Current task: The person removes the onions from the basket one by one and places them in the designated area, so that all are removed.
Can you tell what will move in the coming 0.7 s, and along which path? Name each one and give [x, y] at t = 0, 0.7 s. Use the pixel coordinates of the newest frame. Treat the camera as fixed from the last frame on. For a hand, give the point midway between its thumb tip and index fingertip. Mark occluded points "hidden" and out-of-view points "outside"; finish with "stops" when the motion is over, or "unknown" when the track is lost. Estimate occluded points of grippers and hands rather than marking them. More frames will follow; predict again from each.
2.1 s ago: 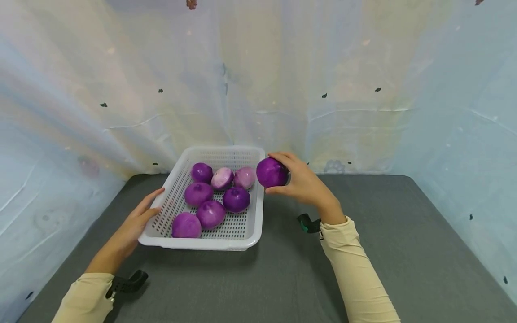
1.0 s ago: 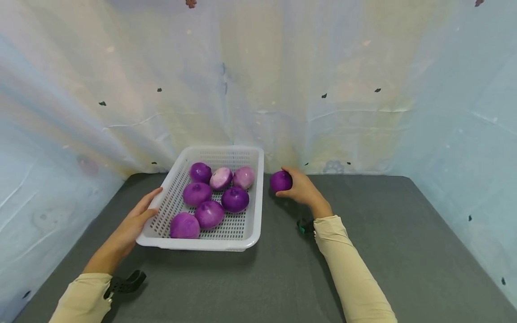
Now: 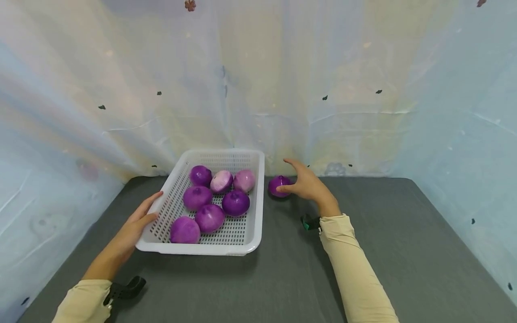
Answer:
right hand: [277, 174] [241, 183]

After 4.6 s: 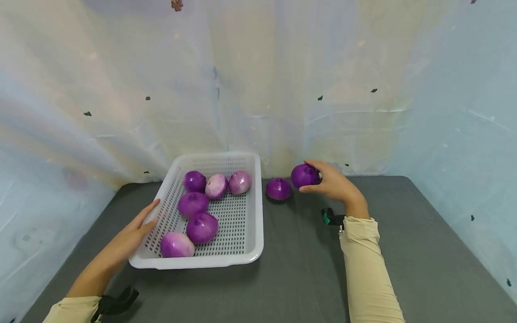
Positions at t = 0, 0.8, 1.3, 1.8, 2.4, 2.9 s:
dark purple onion: [305, 177] [309, 184] [307, 187] stops
right hand: [299, 176] [305, 182] [304, 184] [305, 179] [264, 176] [220, 180]

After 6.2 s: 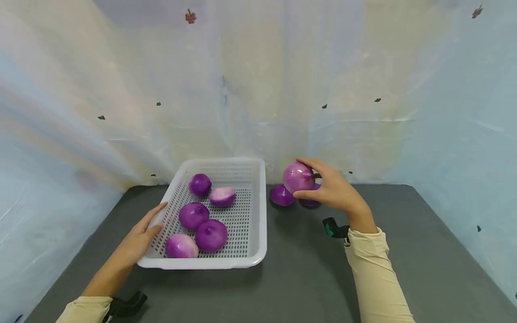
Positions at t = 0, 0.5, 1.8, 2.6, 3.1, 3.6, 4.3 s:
pink onion: [298, 179] [314, 180] [343, 183] [339, 192] stops
right hand: [291, 178] [306, 178] [337, 179] [335, 188] [334, 190] [336, 184] [287, 182]

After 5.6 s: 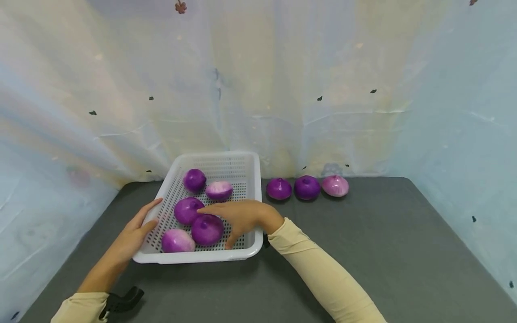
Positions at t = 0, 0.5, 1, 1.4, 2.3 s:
large purple onion: [207, 231] [215, 239] [217, 240] [220, 241] [217, 211]
right hand: [207, 231] [211, 242] [214, 244] [217, 244] [210, 214]

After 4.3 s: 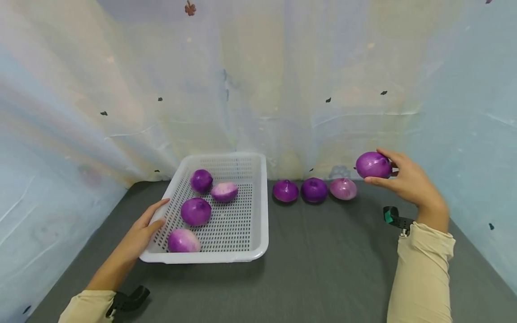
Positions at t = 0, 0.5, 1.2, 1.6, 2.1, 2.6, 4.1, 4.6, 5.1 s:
large purple onion: [373, 166] [377, 175] [374, 186] stops
right hand: [369, 165] [372, 173] [372, 185] [372, 186] [373, 186] [379, 167] [263, 177] [206, 199] [211, 192]

